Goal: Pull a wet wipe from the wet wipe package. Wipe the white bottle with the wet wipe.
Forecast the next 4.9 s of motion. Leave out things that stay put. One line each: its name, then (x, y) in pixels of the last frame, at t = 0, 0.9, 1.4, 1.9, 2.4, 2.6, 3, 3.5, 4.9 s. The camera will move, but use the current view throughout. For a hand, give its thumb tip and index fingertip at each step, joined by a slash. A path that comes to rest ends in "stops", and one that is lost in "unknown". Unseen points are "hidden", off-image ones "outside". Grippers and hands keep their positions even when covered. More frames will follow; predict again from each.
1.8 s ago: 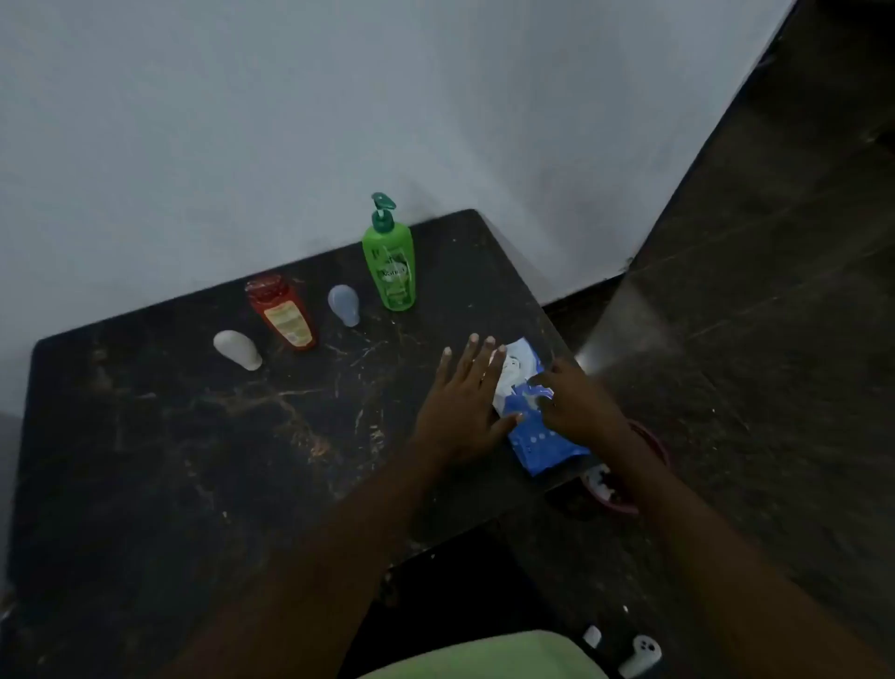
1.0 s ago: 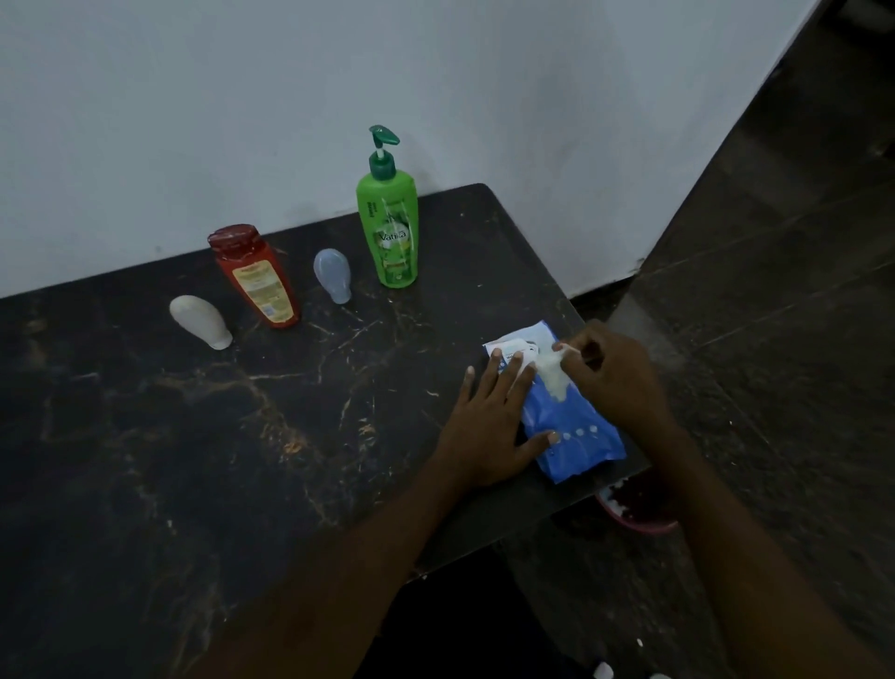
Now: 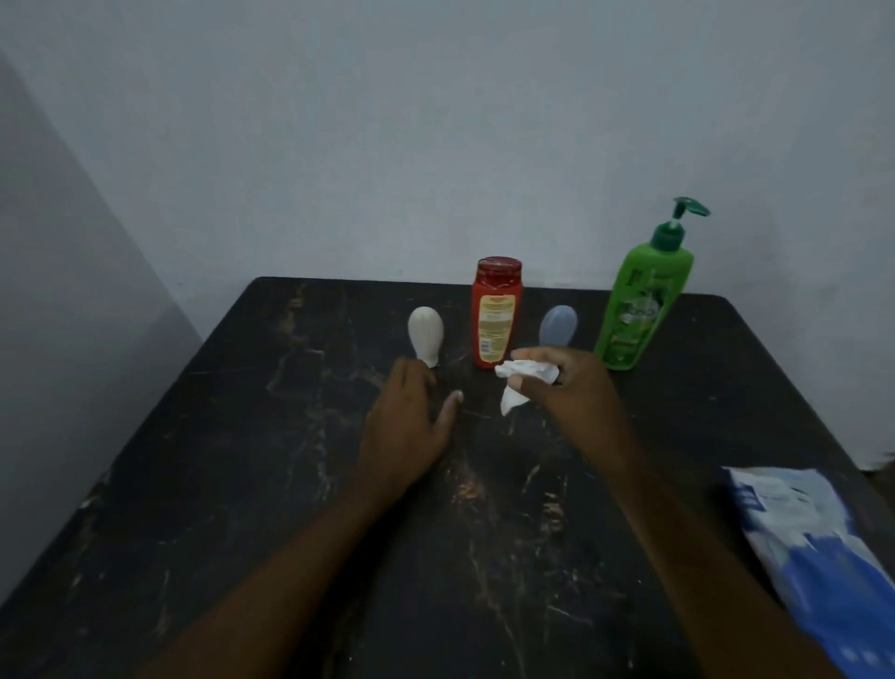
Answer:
white wet wipe: (523, 379) (492, 420) (548, 482) (564, 559) (553, 555) (553, 554) (525, 575) (524, 576) (553, 575)
small white bottle: (425, 335) (428, 331) (460, 423) (495, 523) (502, 539) (501, 539) (498, 542) (498, 541) (505, 547)
left hand: (460, 395)/(438, 385) (446, 353)/(412, 324) (464, 459)/(433, 392) (495, 565)/(478, 501) (503, 573)/(491, 509) (501, 568)/(495, 509) (502, 575)/(492, 530) (497, 580)/(495, 523) (499, 580)/(499, 523)
right hand: (513, 375)/(513, 353) (491, 411)/(487, 402) (546, 492)/(544, 454) (551, 554)/(550, 535) (555, 553)/(553, 560) (552, 548)/(547, 525) (512, 571)/(505, 554) (510, 569)/(498, 552) (537, 566)/(528, 549)

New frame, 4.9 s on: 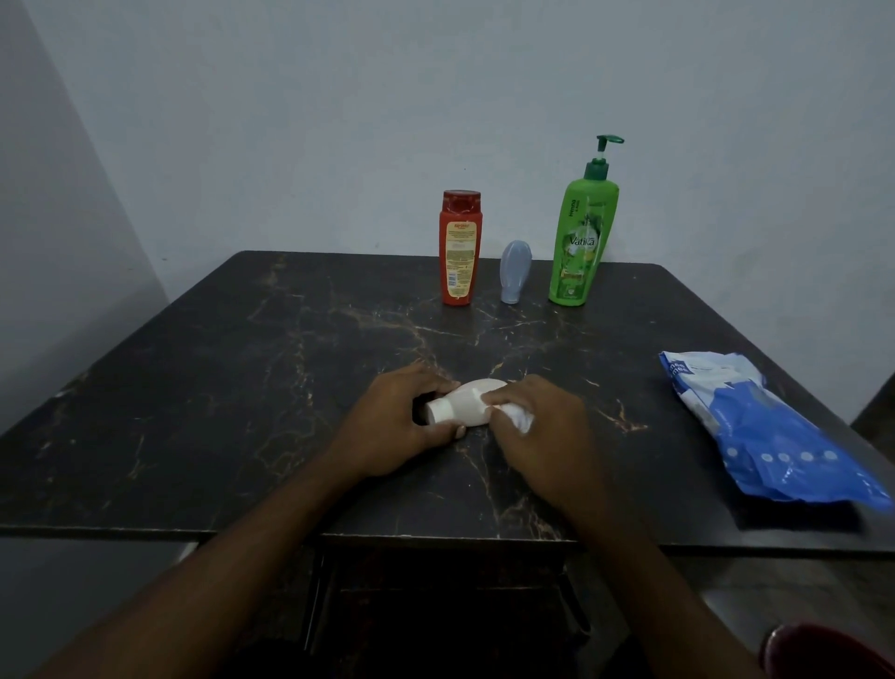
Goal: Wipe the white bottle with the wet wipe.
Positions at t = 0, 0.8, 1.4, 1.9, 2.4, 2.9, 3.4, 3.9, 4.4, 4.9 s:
white wet wipe: (512, 414) (495, 421) (501, 418) (503, 418) (502, 419) (506, 419) (519, 406) (521, 406) (530, 400) (526, 399)
right hand: (497, 408)/(488, 394) (479, 414)/(474, 403) (485, 410)/(481, 406) (487, 410)/(483, 403) (485, 410)/(480, 405) (485, 414)/(480, 404) (500, 396)/(496, 382) (507, 392)/(502, 382) (525, 383)/(518, 374) (517, 385)/(509, 372)

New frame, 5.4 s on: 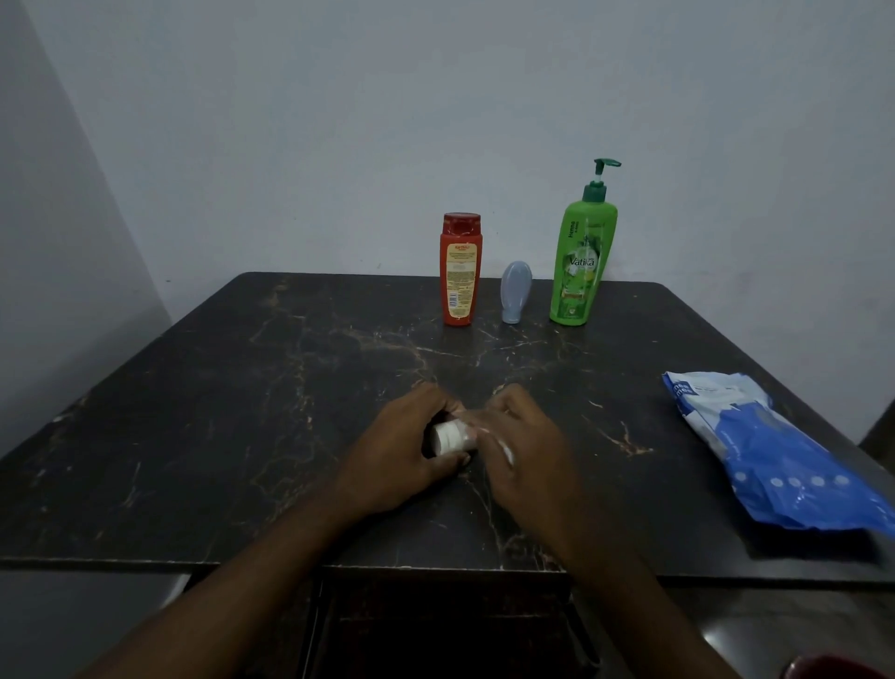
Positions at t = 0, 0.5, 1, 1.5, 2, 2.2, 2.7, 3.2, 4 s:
white wet wipe: (502, 448) (505, 447) (540, 427) (533, 424) (526, 421) (545, 425) (545, 427) (539, 428) (532, 432)
small white bottle: (461, 434) (465, 435) (482, 429) (459, 435) (483, 432) (487, 430) (486, 425) (484, 419) (480, 420)
left hand: (469, 459)/(462, 419) (467, 458)/(464, 420) (467, 457)/(466, 416) (467, 456)/(464, 421) (466, 457)/(471, 419) (469, 455)/(472, 415) (470, 440)/(478, 403) (466, 444)/(458, 409) (464, 442)/(455, 411)
right hand: (479, 428)/(460, 413) (483, 429)/(466, 410) (543, 413)/(531, 401) (480, 448)/(467, 425) (527, 429)/(514, 402) (547, 419)/(533, 409) (542, 414)/(535, 399) (533, 412)/(529, 401) (529, 422)/(517, 417)

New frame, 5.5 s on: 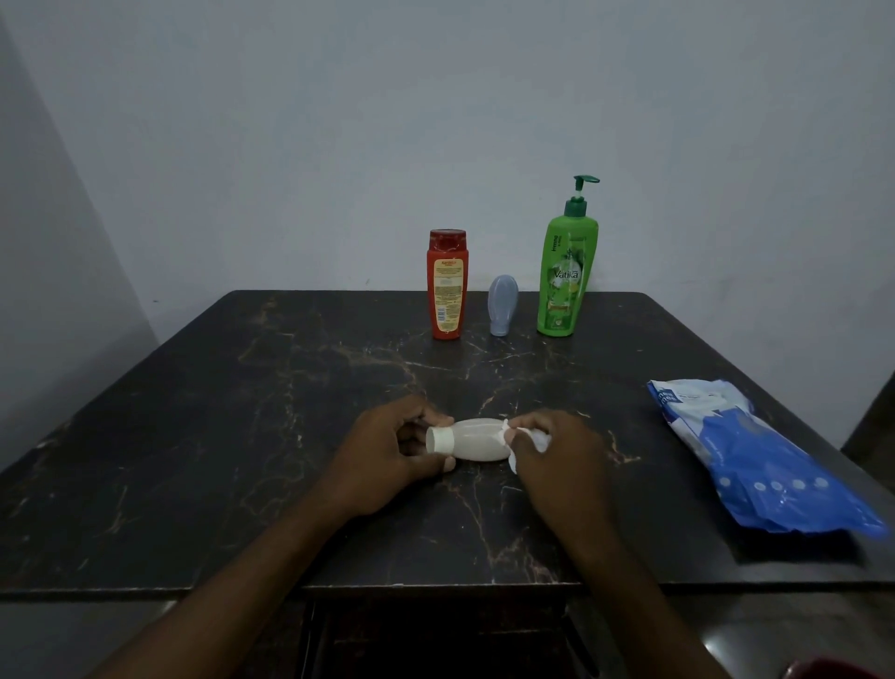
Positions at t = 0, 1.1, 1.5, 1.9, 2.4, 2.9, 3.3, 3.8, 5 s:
white wet wipe: (527, 441) (523, 443) (515, 440) (508, 438) (514, 432) (532, 423) (507, 430) (473, 439) (529, 441)
small white bottle: (473, 440) (473, 435) (469, 427) (468, 424) (468, 415) (470, 421) (463, 429) (446, 436) (474, 435)
left hand: (449, 461)/(449, 425) (451, 461)/(445, 429) (453, 451)/(439, 426) (455, 442)/(440, 422) (447, 447)/(430, 420) (446, 452)/(433, 423) (448, 445)/(435, 424) (452, 460)/(448, 422) (455, 463)/(441, 430)
right hand: (517, 430)/(510, 424) (512, 435)/(506, 429) (507, 426)/(504, 419) (497, 426)/(491, 424) (508, 419)/(503, 405) (520, 410)/(515, 405) (495, 421)/(489, 409) (466, 434)/(454, 415) (521, 424)/(513, 416)

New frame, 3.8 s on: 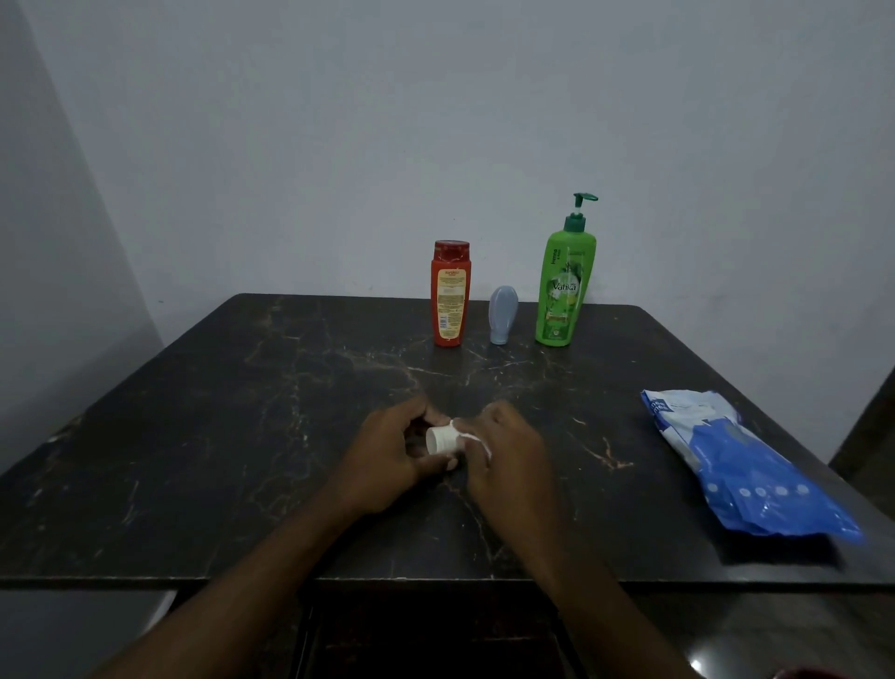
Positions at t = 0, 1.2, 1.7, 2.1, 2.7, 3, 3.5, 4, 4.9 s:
white wet wipe: (474, 441) (527, 444) (460, 437) (519, 409) (518, 429) (471, 455) (530, 406) (453, 419) (449, 470)
small white bottle: (447, 438) (474, 437) (448, 443) (475, 422) (472, 407) (469, 400) (473, 414) (441, 427) (436, 414)
left hand: (453, 461)/(450, 424) (456, 464)/(444, 432) (456, 464)/(444, 434) (452, 451)/(441, 420) (448, 439)/(435, 416) (450, 437)/(435, 420) (447, 447)/(437, 417) (447, 448)/(440, 415) (452, 421)/(444, 396)
right hand: (467, 436)/(456, 418) (519, 428)/(512, 421) (458, 452)/(448, 413) (508, 394)/(499, 389) (515, 413)/(509, 401) (461, 431)/(455, 434) (516, 394)/(507, 387) (451, 439)/(441, 401) (436, 443)/(438, 461)

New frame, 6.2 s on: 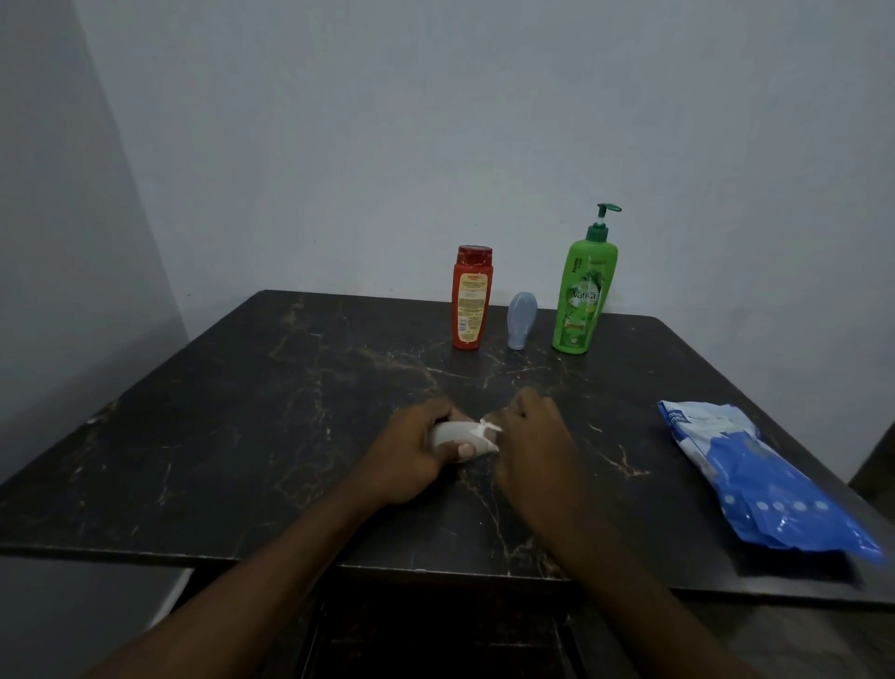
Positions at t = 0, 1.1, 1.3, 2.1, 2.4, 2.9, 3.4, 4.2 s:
white wet wipe: (485, 434) (514, 414) (524, 426) (493, 451) (527, 436) (516, 459) (511, 444) (507, 474)
small white bottle: (454, 435) (470, 431) (468, 421) (467, 415) (465, 431) (461, 444) (458, 443) (472, 444)
left hand: (472, 444)/(470, 428) (478, 436)/(465, 425) (478, 432)/(465, 419) (465, 441)/(475, 405) (490, 452)/(482, 424) (477, 466)/(480, 437) (472, 466)/(479, 429) (479, 459)/(479, 435)
right hand: (489, 447)/(481, 414) (510, 410)/(502, 420) (520, 425)/(495, 422) (490, 435)/(484, 426) (528, 424)/(527, 408) (500, 439)/(494, 432) (498, 428)/(492, 414) (499, 451)/(492, 467)

